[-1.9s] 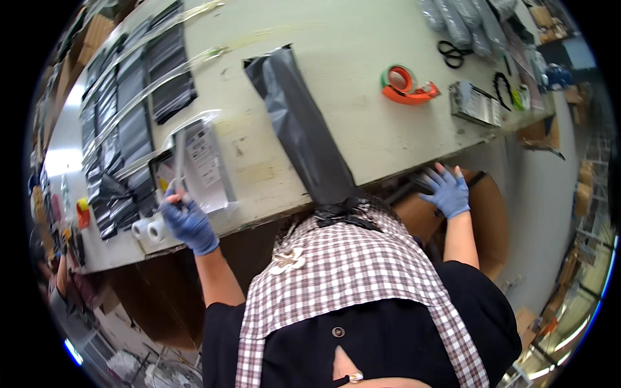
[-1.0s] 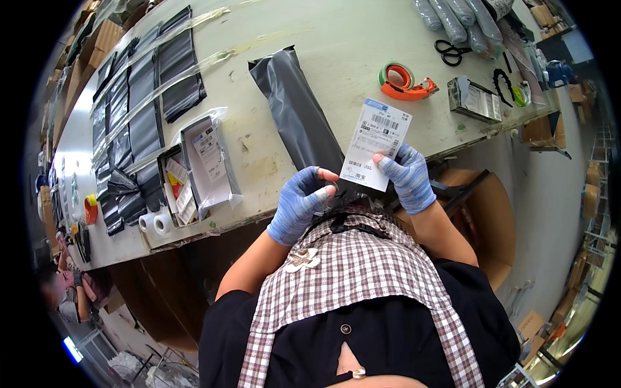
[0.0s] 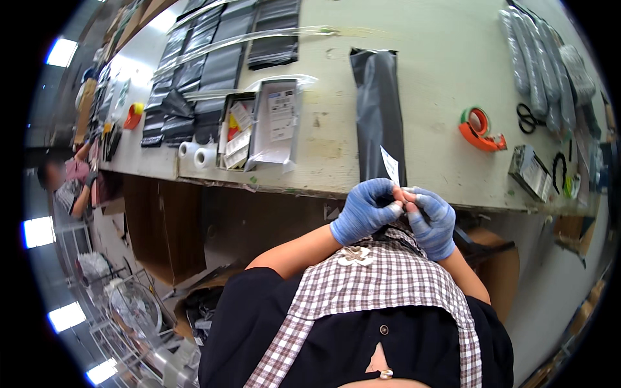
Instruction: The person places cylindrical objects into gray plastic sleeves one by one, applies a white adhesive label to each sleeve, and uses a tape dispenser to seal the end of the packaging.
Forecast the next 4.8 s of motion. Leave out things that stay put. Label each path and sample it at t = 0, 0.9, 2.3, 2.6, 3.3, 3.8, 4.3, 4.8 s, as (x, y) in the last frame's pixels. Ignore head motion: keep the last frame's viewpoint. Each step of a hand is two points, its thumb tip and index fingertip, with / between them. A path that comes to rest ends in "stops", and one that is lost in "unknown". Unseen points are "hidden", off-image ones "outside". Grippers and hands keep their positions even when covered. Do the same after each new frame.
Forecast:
gray plastic sleeve: (379, 121) (374, 121) (388, 156) (387, 153) (370, 143) (392, 147) (394, 151) (381, 152)
white shipping label: (391, 168) (377, 114) (388, 142) (389, 142) (369, 132) (394, 134) (394, 137) (384, 142)
orange tape dispenser: (479, 132) (479, 132) (459, 221) (435, 243) (412, 219) (409, 209) (493, 200) (480, 140)
left hand: (398, 205)/(396, 200) (309, 213)/(308, 201) (382, 231)/(373, 195) (398, 254)/(400, 246) (367, 212)/(367, 212) (402, 207)/(430, 206) (422, 204)/(439, 192) (413, 211)/(425, 199)
right hand: (409, 203)/(408, 196) (372, 172)/(378, 158) (484, 214)/(470, 200) (465, 243)/(453, 225) (437, 210)/(428, 206) (421, 212)/(408, 201) (465, 201)/(486, 195) (419, 208)/(448, 187)

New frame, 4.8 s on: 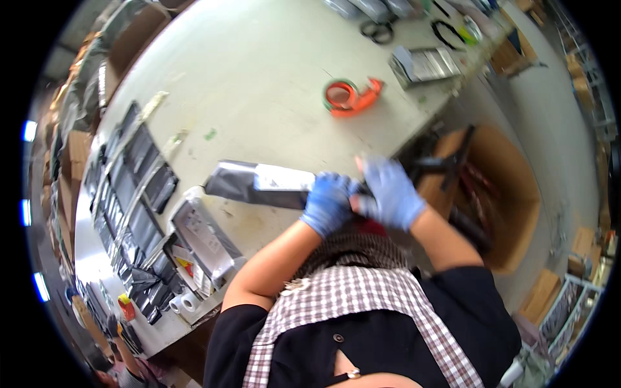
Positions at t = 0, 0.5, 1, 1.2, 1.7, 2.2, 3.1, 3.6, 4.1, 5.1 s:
gray plastic sleeve: (289, 187) (166, 46) hidden hidden hidden hidden hidden hidden hidden hidden
plastic-wrapped gray roll: hidden outside outside outside (294, 7) (240, 77) (282, 51) (322, 161) (310, 154) (318, 198)
gray plastic sleeve: hidden hidden hidden hidden (138, 141) (145, 151) (162, 135) (234, 111) (247, 89) (255, 130)
left hand: (356, 206)/(355, 189) (184, 185)/(152, 155) (288, 226)/(276, 202) (299, 217)/(283, 199) (289, 208)/(277, 190) (166, 189)/(160, 181) (117, 155)/(108, 150) (267, 140)/(265, 139) (259, 142)/(253, 142) (307, 196)/(283, 188)
right hand: (356, 201)/(365, 160) (212, 100)/(215, 76) (345, 19)/(352, 3) (376, 16)/(391, 4) (328, 42)/(325, 49) (287, 115)/(283, 74) (328, 109)/(328, 77) (394, 206)/(380, 166) (377, 202)/(365, 159) (421, 78)/(428, 75)

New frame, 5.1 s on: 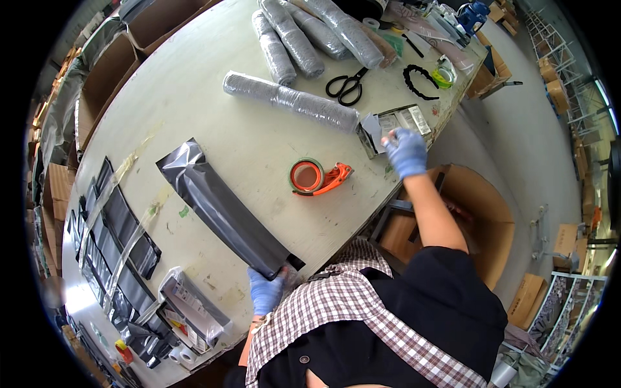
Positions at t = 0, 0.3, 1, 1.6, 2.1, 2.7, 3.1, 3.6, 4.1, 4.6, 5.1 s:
plastic-wrapped gray roll: (288, 275) (259, 252) (258, 249) (258, 250) (257, 250) (260, 249) (258, 248) (260, 247) (263, 246) hidden hidden
gray plastic sleeve: (223, 210) (207, 198) (206, 197) (205, 197) (206, 197) (206, 196) (205, 197) (201, 200) (208, 199) (206, 214) (212, 227)
small white sticker: hidden hidden hidden hidden hidden (386, 119) (269, 246) hidden hidden hidden hidden
left hand: (279, 268)/(257, 260) (251, 249)/(238, 245) (246, 247)/(232, 240) (246, 249)/(232, 241) (245, 250)/(232, 241) (243, 249)/(235, 243) (240, 250)/(231, 245) (247, 248)/(240, 249) (254, 255)/(252, 252) (255, 278)/(253, 275) (240, 272)/(239, 270)
right hand: (382, 143)/(390, 137) (381, 145)/(395, 126) (388, 141)/(396, 119) (400, 134)/(401, 122) (381, 126)/(392, 117) (387, 119)/(392, 120) (285, 240)/(283, 238) (275, 273)/(257, 246) (282, 273)/(267, 255) (255, 279)/(249, 271) (306, 280)/(304, 275)

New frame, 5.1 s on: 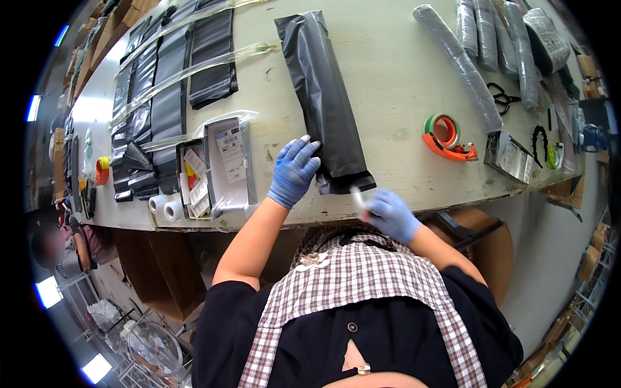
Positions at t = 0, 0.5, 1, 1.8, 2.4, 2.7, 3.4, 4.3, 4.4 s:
gray plastic sleeve: (325, 103) (325, 99) (337, 154) (336, 146) (330, 151) stops
white shipping label: (232, 154) (232, 154) (232, 154) (232, 154) (235, 149) (236, 149) (331, 150) (333, 158) (329, 162)
left hand: (314, 163)/(317, 160) (323, 184)/(330, 182) (332, 236)/(325, 238) (256, 187)/(251, 175) (250, 178)/(246, 169) (245, 172)/(237, 175) (313, 207)/(306, 193) (315, 204)/(314, 203) (316, 205)/(315, 203)
right hand: (368, 216)/(371, 211) (372, 173)/(359, 169) (377, 227)/(379, 226) (382, 219)/(384, 221) (377, 197)/(375, 190) (375, 195)/(371, 189) (327, 164)/(326, 145) (331, 173)/(332, 150) (331, 170)/(336, 145)

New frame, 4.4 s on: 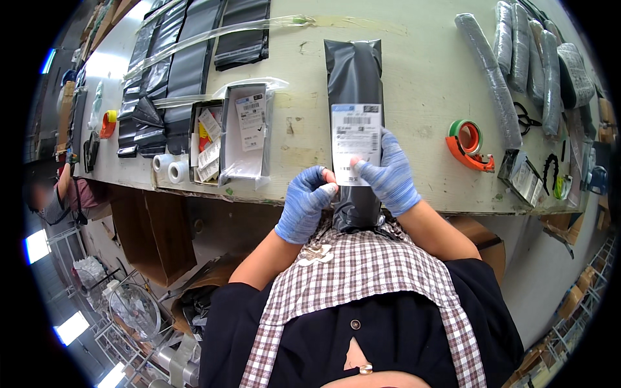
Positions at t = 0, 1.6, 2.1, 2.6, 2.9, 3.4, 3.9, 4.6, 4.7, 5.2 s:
orange tape dispenser: (468, 146) (468, 146) (468, 146) (462, 141) (460, 189) (418, 244) (430, 241) (424, 222) (419, 220) (416, 220)
gray plastic sleeve: (356, 136) (356, 136) (357, 124) (352, 128) (365, 155) (371, 163) (373, 167) (364, 148) (357, 145) (353, 159)
white shipping label: (356, 145) (377, 107) (360, 130) (354, 119) (369, 148) (372, 152) (374, 157) (363, 137) (356, 136) (354, 146)
left hand: (335, 186)/(334, 184) (254, 232)/(250, 229) (367, 215)/(362, 176) (367, 211)/(357, 174) (371, 242)/(372, 206) (377, 255)/(376, 254) (390, 258)/(393, 244) (353, 220)/(353, 221) (362, 211)/(364, 212) (361, 211)/(392, 215)
right hand: (356, 153)/(365, 129) (363, 136)/(363, 127) (340, 94)/(364, 63) (451, 153)/(460, 136) (455, 189)/(461, 179) (451, 245)/(442, 226) (468, 241)/(459, 226) (446, 216)/(446, 212) (438, 216)/(439, 211) (433, 220)/(440, 213)

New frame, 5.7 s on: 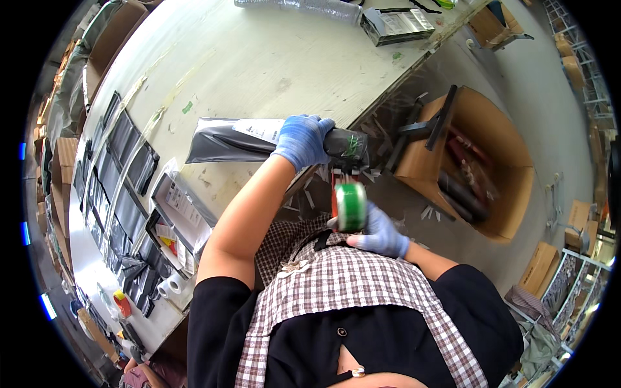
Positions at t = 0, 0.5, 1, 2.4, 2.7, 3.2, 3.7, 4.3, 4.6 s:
orange tape dispenser: (347, 202) (343, 68) (327, 63) stops
plastic-wrapped gray roll: outside outside outside outside (203, 62) (190, 91) (194, 90) (276, 120) (296, 128)
gray plastic sleeve: (277, 141) (274, 147) (255, 126) hidden hidden hidden hidden hidden hidden
white shipping label: (259, 130) (263, 139) (272, 134) hidden hidden hidden hidden hidden hidden
gray plastic sleeve: hidden hidden (129, 136) (129, 136) (129, 136) (136, 152) (105, 167) (195, 96) (198, 87)
left hand: (328, 155)/(328, 130) (327, 165)/(333, 140) (331, 175)/(350, 156) (164, 181)/(154, 169) (143, 164)/(135, 155) (145, 177)/(139, 171) (57, 173)/(57, 177) (232, 114)/(229, 113) (230, 109)/(226, 104)
right hand: (350, 241)/(339, 200) (328, 90)/(333, 70) (357, 199)/(339, 185) outside (253, 97)/(260, 78) (261, 115)/(246, 75) (256, 106)/(254, 88) (372, 154)/(347, 118) (384, 164)/(362, 126)

